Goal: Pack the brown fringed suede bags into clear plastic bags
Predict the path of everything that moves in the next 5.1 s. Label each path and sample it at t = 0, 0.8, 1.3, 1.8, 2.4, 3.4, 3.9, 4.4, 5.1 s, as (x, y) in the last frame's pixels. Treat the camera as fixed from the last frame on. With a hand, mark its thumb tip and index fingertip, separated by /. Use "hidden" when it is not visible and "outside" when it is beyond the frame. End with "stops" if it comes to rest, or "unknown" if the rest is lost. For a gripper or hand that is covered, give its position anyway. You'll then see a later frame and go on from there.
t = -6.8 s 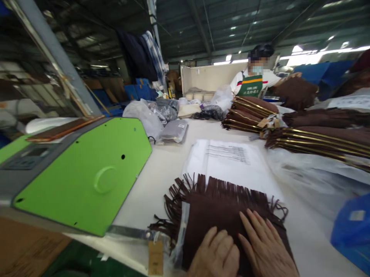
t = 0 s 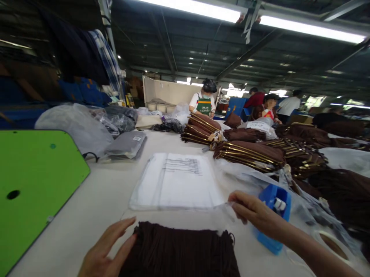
brown fringed suede bag: (182, 258) outside stops
small clear plastic sheet: (217, 216) (186, 258) (179, 258) (184, 252) (183, 251) (184, 258) (182, 250) (182, 245) (180, 250)
left hand: (140, 240)/(142, 220) (149, 251)/(158, 251) (152, 254)/(154, 237) outside outside (152, 273)/(152, 275) outside outside outside
right hand: (231, 202)/(231, 209) (192, 254)/(196, 250) (184, 265)/(176, 250) outside/(162, 259) outside/(163, 259) (188, 268)/(189, 228) outside/(169, 262) outside/(170, 262) (189, 276)/(172, 266)

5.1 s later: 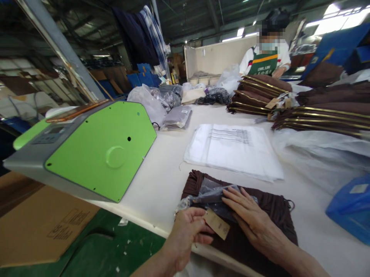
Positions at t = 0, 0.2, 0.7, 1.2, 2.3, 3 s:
brown fringed suede bag: (237, 222) (237, 222) (237, 222) (234, 216) (230, 204) (230, 204)
large clear plastic bag with printed text: (231, 150) (231, 150) (231, 150) (231, 150) (228, 144) (226, 142)
left hand: (210, 221)/(208, 217) (203, 231)/(206, 230) (206, 231)/(203, 227) (198, 184)/(198, 185) (210, 156)/(212, 160) (217, 154)/(208, 154)
right hand: (236, 213)/(221, 201) (238, 215)/(222, 203) (239, 218)/(225, 207) (264, 194)/(256, 183) (246, 162)/(242, 164) (242, 157)/(254, 160)

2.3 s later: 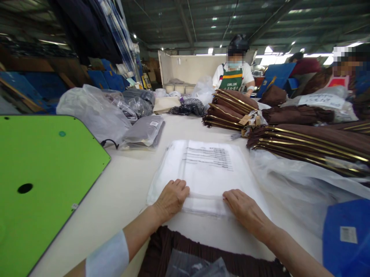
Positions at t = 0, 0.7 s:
left hand: (183, 192)/(186, 196) (191, 191)/(179, 194)
right hand: (227, 200)/(223, 202) (222, 195)/(236, 200)

